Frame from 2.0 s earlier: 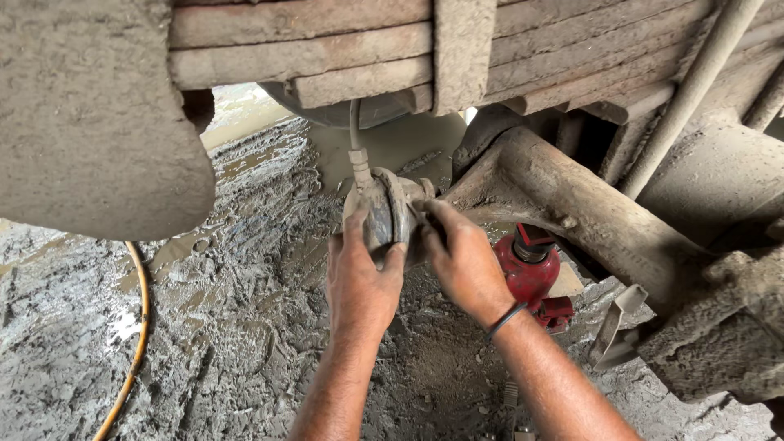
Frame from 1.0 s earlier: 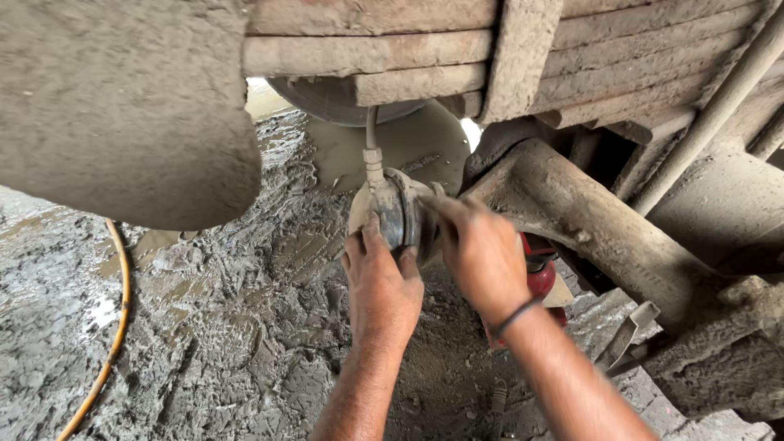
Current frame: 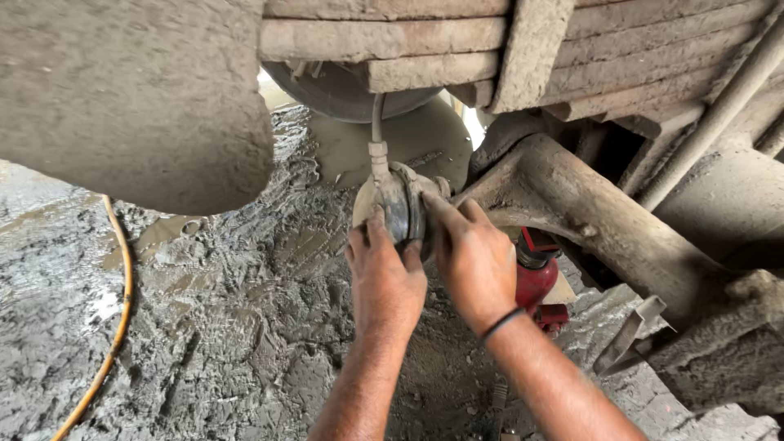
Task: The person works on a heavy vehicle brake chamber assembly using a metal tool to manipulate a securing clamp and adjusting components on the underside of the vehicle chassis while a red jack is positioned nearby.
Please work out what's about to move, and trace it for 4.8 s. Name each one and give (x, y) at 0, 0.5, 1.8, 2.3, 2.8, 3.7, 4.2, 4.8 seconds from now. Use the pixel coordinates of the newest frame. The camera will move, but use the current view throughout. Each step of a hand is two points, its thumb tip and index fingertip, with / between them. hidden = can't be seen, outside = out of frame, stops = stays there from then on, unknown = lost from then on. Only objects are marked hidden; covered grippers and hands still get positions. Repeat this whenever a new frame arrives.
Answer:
left hand: (414, 250)/(373, 215) (415, 248)/(376, 211) (421, 247)/(381, 210) (416, 252)/(380, 208) (416, 238)/(375, 217) (431, 232)/(385, 235) (437, 223)/(384, 234) (437, 224)/(385, 229)
right hand: (439, 218)/(431, 186) (437, 208)/(429, 188) (442, 187)/(434, 173) (430, 206)/(421, 181) (414, 177)/(399, 160) (392, 209)/(396, 205) (392, 199)/(394, 195) (412, 193)/(411, 194)

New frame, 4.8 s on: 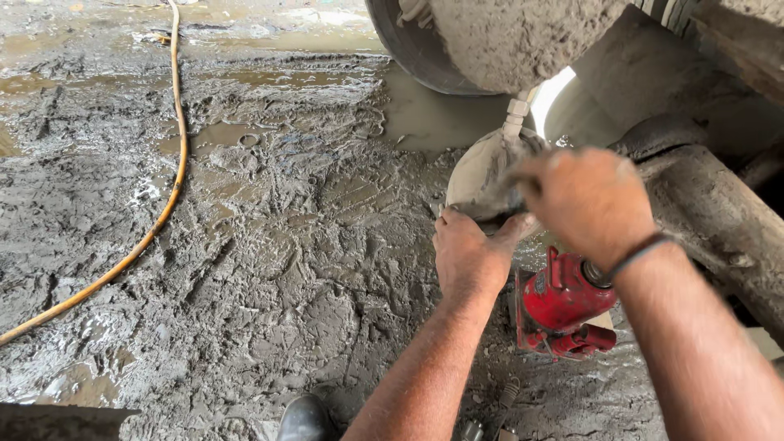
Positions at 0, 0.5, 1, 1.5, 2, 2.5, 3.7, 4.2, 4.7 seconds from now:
right hand: (522, 184)/(513, 186) (517, 184)/(534, 190) (517, 175)/(509, 170) (525, 163)/(521, 157) (515, 176)/(512, 176) (509, 172)/(505, 168) (501, 175)/(499, 171) (496, 173)/(502, 170) (497, 150)/(496, 143)

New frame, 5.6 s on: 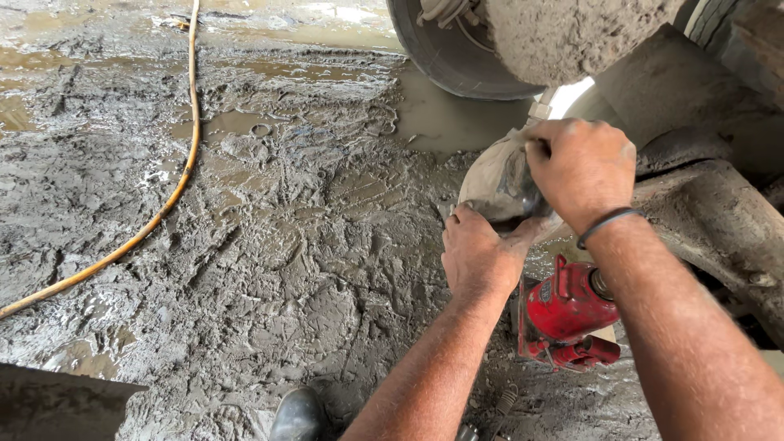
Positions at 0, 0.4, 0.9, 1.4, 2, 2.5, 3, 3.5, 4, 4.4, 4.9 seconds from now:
thin flat metal tool: hidden hidden hidden hidden hidden (487, 234) (536, 233) (525, 246) (533, 248) (538, 240) (539, 231)
left hand: (545, 227)/(472, 212) (544, 231)/(472, 217) (529, 236)/(471, 213) (521, 237)/(477, 216) (464, 230)/(471, 213) (461, 225)/(457, 201) (474, 225)/(463, 209) (475, 217)/(460, 200) (486, 220)/(470, 203) (498, 239)/(472, 201) (486, 233)/(476, 189)
right hand: (529, 146)/(530, 136) (504, 158)/(508, 155) (502, 190)/(509, 189) (507, 200)/(512, 194) (501, 223)/(507, 219) (488, 239)/(494, 224) (521, 214)/(528, 213) (515, 235)/(527, 226) (522, 231)/(535, 219) stops

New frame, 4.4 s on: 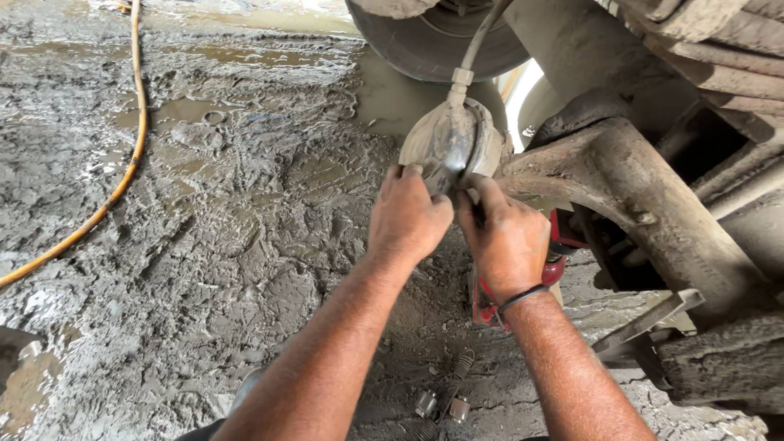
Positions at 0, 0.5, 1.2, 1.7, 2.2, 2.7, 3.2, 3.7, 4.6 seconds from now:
thin flat metal tool: (473, 200) (474, 192) (468, 180) (453, 185) (459, 196) (457, 190) hidden hidden hidden
left hand: (439, 203)/(415, 170) (428, 199)/(419, 158) (417, 205)/(408, 164) (420, 202)/(414, 164) (416, 202)/(412, 163) (420, 207)/(411, 161) (422, 204)/(415, 165) (418, 198)/(408, 156) (397, 190)/(400, 192)
right hand: (463, 193)/(472, 183) (464, 193)/(471, 181) (470, 187)/(478, 172) (454, 200)/(451, 179) (452, 198)/(459, 183) (457, 194)/(457, 176) (446, 181)/(456, 176) (447, 180)/(449, 158) (447, 171)/(441, 166)

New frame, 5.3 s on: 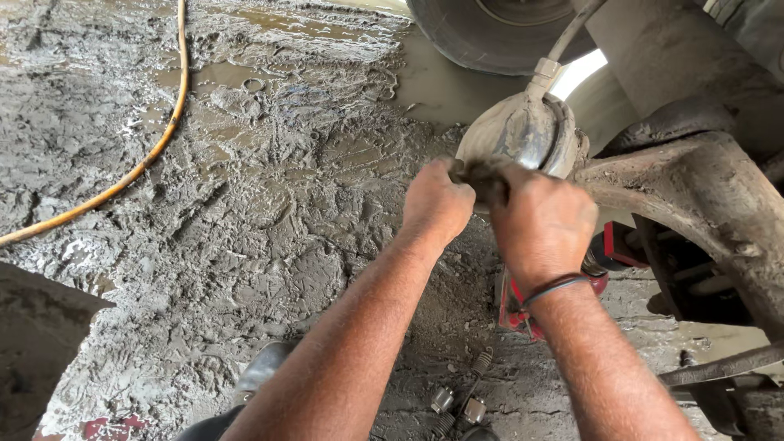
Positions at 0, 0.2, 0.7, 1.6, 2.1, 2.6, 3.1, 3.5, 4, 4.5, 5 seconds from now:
thin flat metal tool: hidden hidden hidden (494, 196) (510, 202) (522, 195) (544, 190) (540, 187) (510, 199) (545, 169) (541, 189)
left hand: (458, 191)/(458, 169) (459, 190)/(458, 170) (449, 182)/(446, 167) (458, 190)/(471, 155) (461, 195)/(473, 155) (470, 197)/(476, 154) (472, 196)/(472, 154) (471, 194)/(469, 155) (477, 197)/(469, 153) (499, 177)/(467, 152) (510, 176)/(466, 158)
right hand: (494, 186)/(503, 174) (500, 175)/(506, 166) (485, 193)/(492, 179) (495, 202)/(503, 198) (518, 218)/(532, 196) (523, 193)/(538, 190) (528, 173)/(537, 163) (556, 194)/(569, 187) (510, 201)/(522, 190) (563, 190)/(567, 176) (563, 205)/(577, 200)

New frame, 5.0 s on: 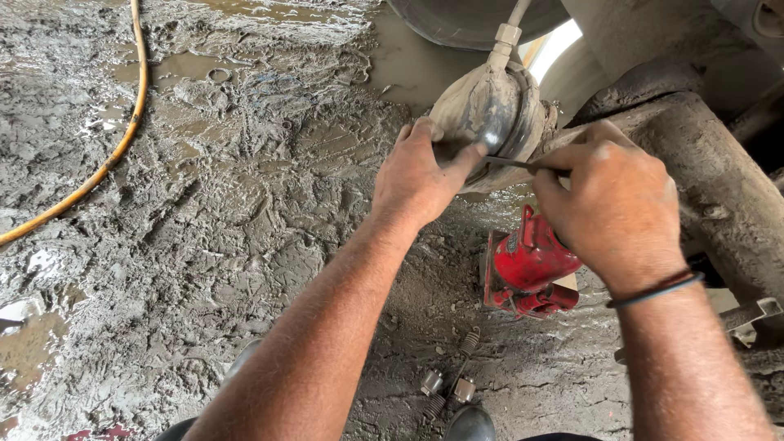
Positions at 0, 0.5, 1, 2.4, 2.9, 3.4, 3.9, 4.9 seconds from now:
thin flat metal tool: (517, 164) (540, 131) (512, 151) (439, 151) (455, 170) hidden hidden (477, 162)
left hand: (485, 152)/(439, 138) (478, 159)/(430, 126) (467, 149)/(444, 141) (431, 159)/(438, 138) (425, 147)/(441, 144) (427, 145)/(440, 140) (426, 141)/(439, 140) (443, 168)/(435, 140)
right hand: (540, 179)/(554, 173) (514, 145)/(541, 104) (515, 138)/(510, 135) (478, 174)/(460, 147) (469, 186)/(461, 171) (467, 192)/(437, 178) (443, 215)/(431, 200) (512, 151)/(513, 143)

